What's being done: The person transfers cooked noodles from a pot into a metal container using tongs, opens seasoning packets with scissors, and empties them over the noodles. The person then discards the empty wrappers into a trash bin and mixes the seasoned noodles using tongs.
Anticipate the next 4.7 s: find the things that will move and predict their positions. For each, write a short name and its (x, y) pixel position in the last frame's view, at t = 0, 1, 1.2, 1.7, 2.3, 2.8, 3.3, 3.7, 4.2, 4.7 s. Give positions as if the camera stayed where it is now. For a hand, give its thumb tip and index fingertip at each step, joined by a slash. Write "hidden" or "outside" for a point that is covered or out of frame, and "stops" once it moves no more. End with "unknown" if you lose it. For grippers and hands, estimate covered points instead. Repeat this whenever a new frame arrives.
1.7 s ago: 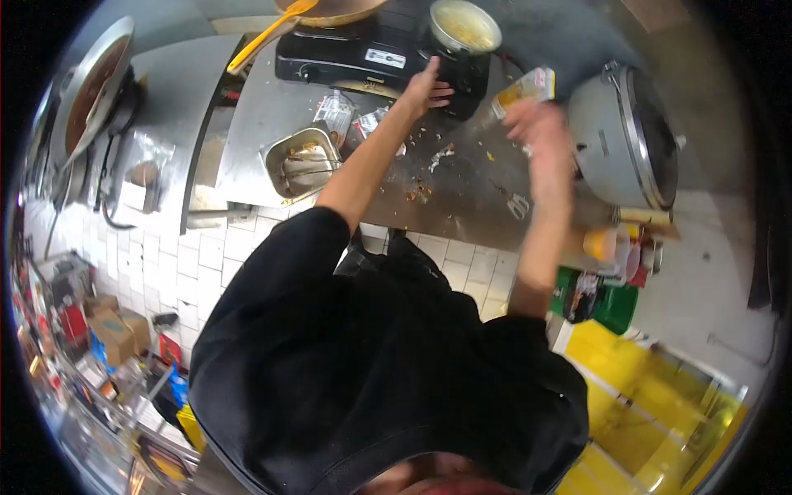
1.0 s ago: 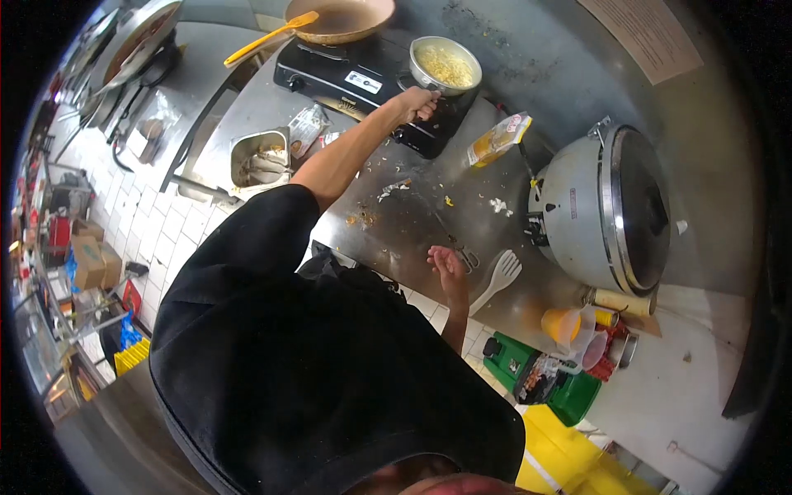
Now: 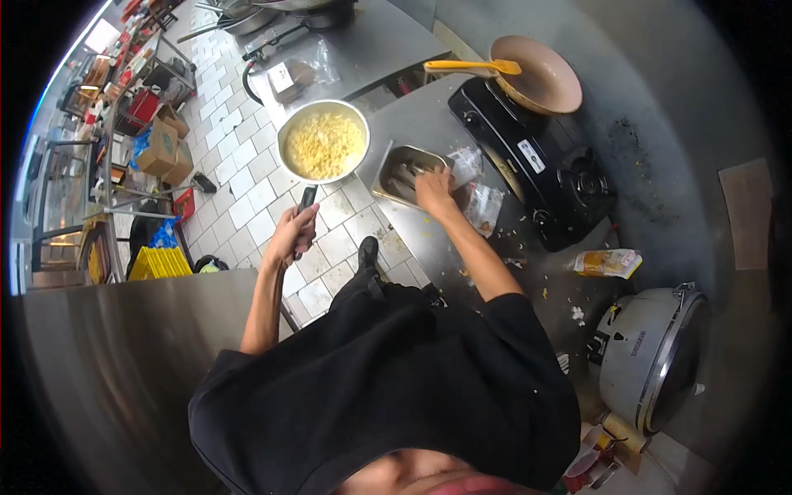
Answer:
small metal saucepan with black handle: (323, 142) (353, 131) (355, 131) (346, 122) (345, 128) (346, 127) (352, 122) (358, 128) (360, 131) (353, 122)
metal tongs: (408, 181) (351, 139) (361, 151) (378, 112) (393, 129) (364, 158) (376, 121) (388, 105) (410, 117) (441, 124)
left hand: (316, 204)/(304, 221) (324, 183)/(314, 193) (324, 183)/(313, 192) (312, 177)/(302, 186) (311, 183)/(301, 194) (318, 179)/(307, 188) (320, 175)/(309, 185) (326, 178)/(320, 190) (341, 178)/(334, 189) (326, 170)/(324, 184)
right hand: (421, 189)/(424, 184) (365, 136)/(383, 138) (376, 159)/(379, 156) (388, 122)/(400, 121) (407, 118)/(429, 138) (370, 165)/(382, 169) (383, 133)/(393, 134) (395, 117)/(407, 116) (415, 127)/(425, 127) (449, 130)/(461, 135)

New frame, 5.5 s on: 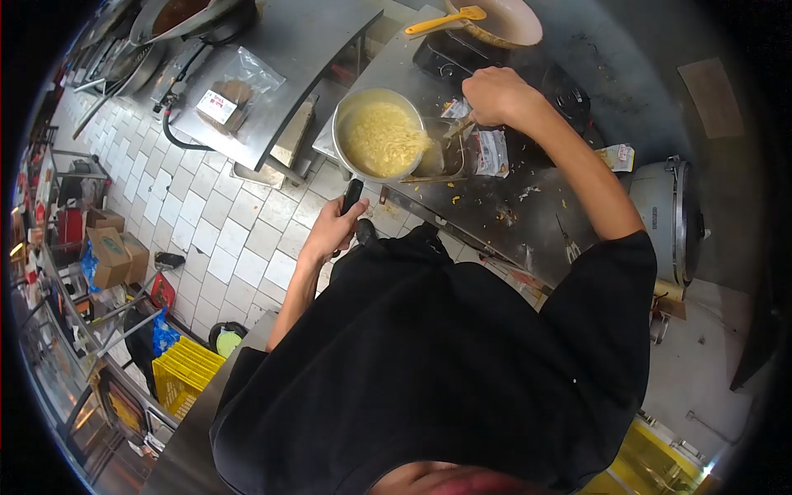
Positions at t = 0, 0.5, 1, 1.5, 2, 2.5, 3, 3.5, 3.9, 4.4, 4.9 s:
small metal saucepan with black handle: (380, 136) (385, 137) (383, 129) (383, 120) (381, 118) (372, 120) (379, 122) (390, 118) (384, 116) (380, 108) (364, 109)
metal tongs: (458, 127) (415, 112) (408, 149) (416, 133) (431, 111) (463, 130) (449, 111) (424, 119) (413, 142) (433, 112) (460, 130)
left hand: (367, 201)/(355, 216) (370, 201)/(357, 219) (372, 191)/(357, 208) (376, 185)/(364, 202) (373, 183)/(366, 202) (365, 185)/(352, 202) (370, 187)/(358, 204) (378, 182)/(365, 202) (377, 179)/(365, 198) (373, 173)/(360, 194) (360, 172)/(345, 193)
right hand: (476, 119)/(483, 101) (424, 98)/(451, 90) (424, 138)/(440, 125) (447, 145)/(458, 144) (470, 128)/(478, 124) (485, 132)/(494, 123) (474, 101)/(485, 83) (427, 101)/(464, 112) (439, 147)/(450, 139) (473, 123)/(480, 117) (486, 134)/(496, 119)

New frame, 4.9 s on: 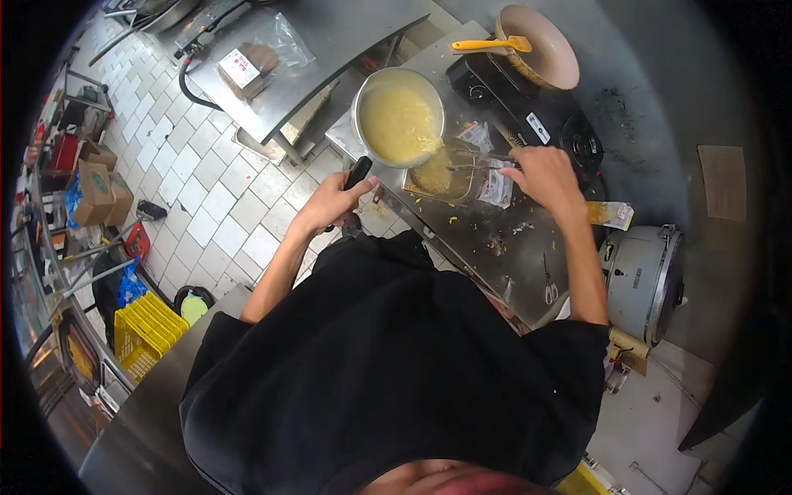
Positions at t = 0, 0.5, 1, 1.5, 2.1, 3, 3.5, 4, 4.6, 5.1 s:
small metal saucepan with black handle: (398, 118) (411, 128) (401, 131) (408, 125) (400, 125) (418, 129) (412, 121) (426, 132) (423, 133) (416, 123)
metal tongs: (483, 162) (440, 116) (444, 151) (461, 149) (484, 153) (465, 156) (491, 163) (454, 141) (476, 160) (480, 136)
left hand: (378, 179)/(358, 195) (387, 188)/(372, 203) (392, 189)/(377, 195) (384, 185)/(369, 200) (381, 186)/(361, 202) (393, 185)/(370, 200) (388, 179)/(368, 193) (398, 191)/(373, 207) (393, 191)/(374, 205) (393, 182)/(372, 196)
right hand: (506, 173)/(519, 161) (465, 105)/(485, 107) (465, 146)/(467, 135) (493, 150)/(496, 140) (514, 162)/(521, 145) (494, 155)/(499, 147) (518, 168)/(522, 153) (472, 136)/(486, 132) (504, 159)/(510, 150) (505, 140)/(519, 135)

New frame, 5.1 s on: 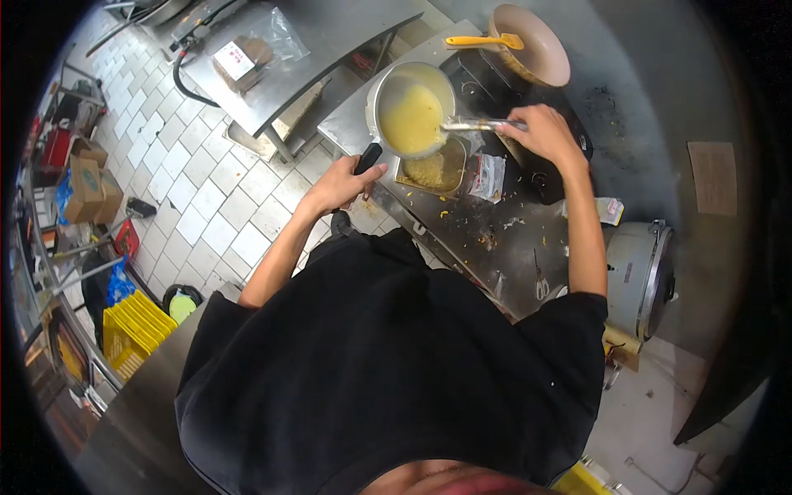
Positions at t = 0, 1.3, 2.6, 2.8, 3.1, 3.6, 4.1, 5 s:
metal tongs: (476, 125) (463, 118) (464, 120) (455, 133) (459, 138) (477, 155) (476, 113) (479, 158)
right hand: (501, 129)/(515, 125) (481, 119)/(494, 120) (485, 125)/(498, 121) (472, 137)/(481, 132) (490, 144)/(491, 136) (505, 164)/(506, 149) (496, 121)/(507, 117) (511, 160)/(517, 152)

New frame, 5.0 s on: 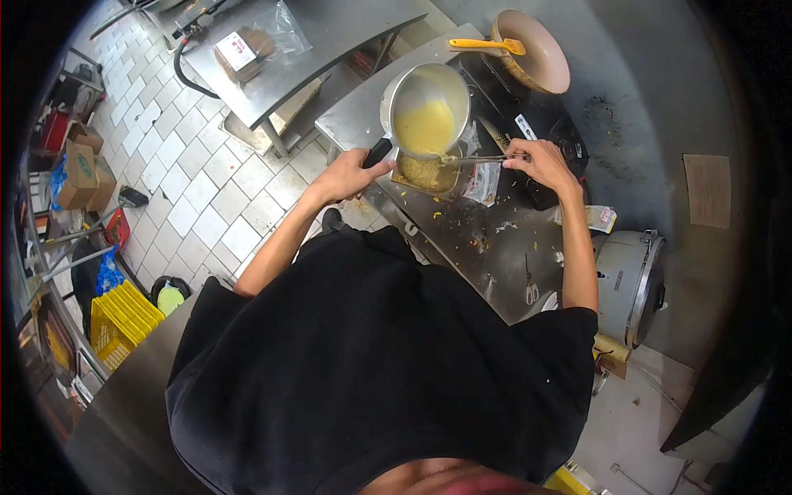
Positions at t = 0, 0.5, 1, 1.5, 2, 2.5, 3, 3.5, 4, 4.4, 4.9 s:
small metal saucepan with black handle: (429, 110) (440, 110) (430, 110) (440, 105) (573, 155) (611, 166) (612, 175) (610, 187) stops
metal tongs: (476, 160) (466, 128) (463, 148) (477, 172) (513, 220) (516, 292) (516, 265) (531, 256) stops
white and red noodle wrapper: (481, 182) (481, 182) (481, 182) (481, 182) (481, 182) (481, 182) (481, 182) (501, 195) (503, 209) (514, 215) (545, 256)
left hand: (396, 163)/(373, 175) (401, 162)/(376, 173) (395, 162)/(373, 173) (395, 155)/(376, 170) (501, 168)/(489, 179) (579, 168)/(570, 171) (581, 175)/(572, 187) (491, 209)/(489, 201) (481, 198)/(484, 193) (478, 196)/(479, 194) (474, 151)/(466, 133)
right hand: (508, 164)/(514, 156) (485, 130)/(495, 127) (491, 153)/(495, 150) (496, 185)/(503, 175) (516, 241)/(522, 237) (511, 310)/(515, 312) (516, 283)/(518, 283) (507, 206)/(506, 203) (495, 209)/(494, 201) (487, 215)/(492, 208) (524, 250)/(534, 248)

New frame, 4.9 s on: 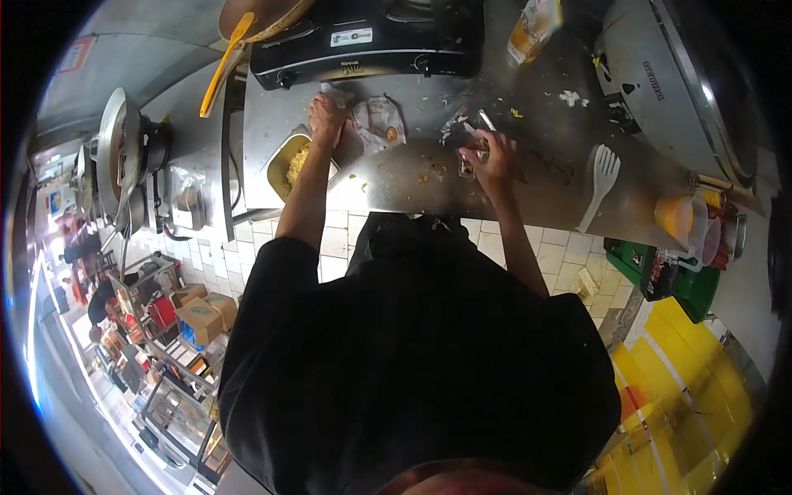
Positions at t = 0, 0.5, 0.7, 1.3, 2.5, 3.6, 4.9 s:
white and red noodle wrapper: (332, 101) (385, 119) (382, 122) (380, 133) (387, 130) stops
foil seasoning sachet: (471, 157) (479, 163) (479, 163) (479, 163) (474, 162) (433, 149) (429, 168)
foil seasoning sachet: hidden hidden hidden (399, 121) (410, 168) (423, 143) (408, 162)
left hand: (346, 102)/(326, 99) (388, 145)/(393, 137) (393, 158)/(400, 147) (378, 142)/(376, 134) (399, 159)/(398, 146) (408, 154)/(413, 148) (414, 172)/(408, 153)
right hand: (465, 148)/(478, 134) (393, 130)/(391, 127) (400, 139)/(398, 133) (399, 130)/(404, 112) (468, 170)/(475, 149) (437, 171)/(434, 166) (421, 150)/(433, 153)

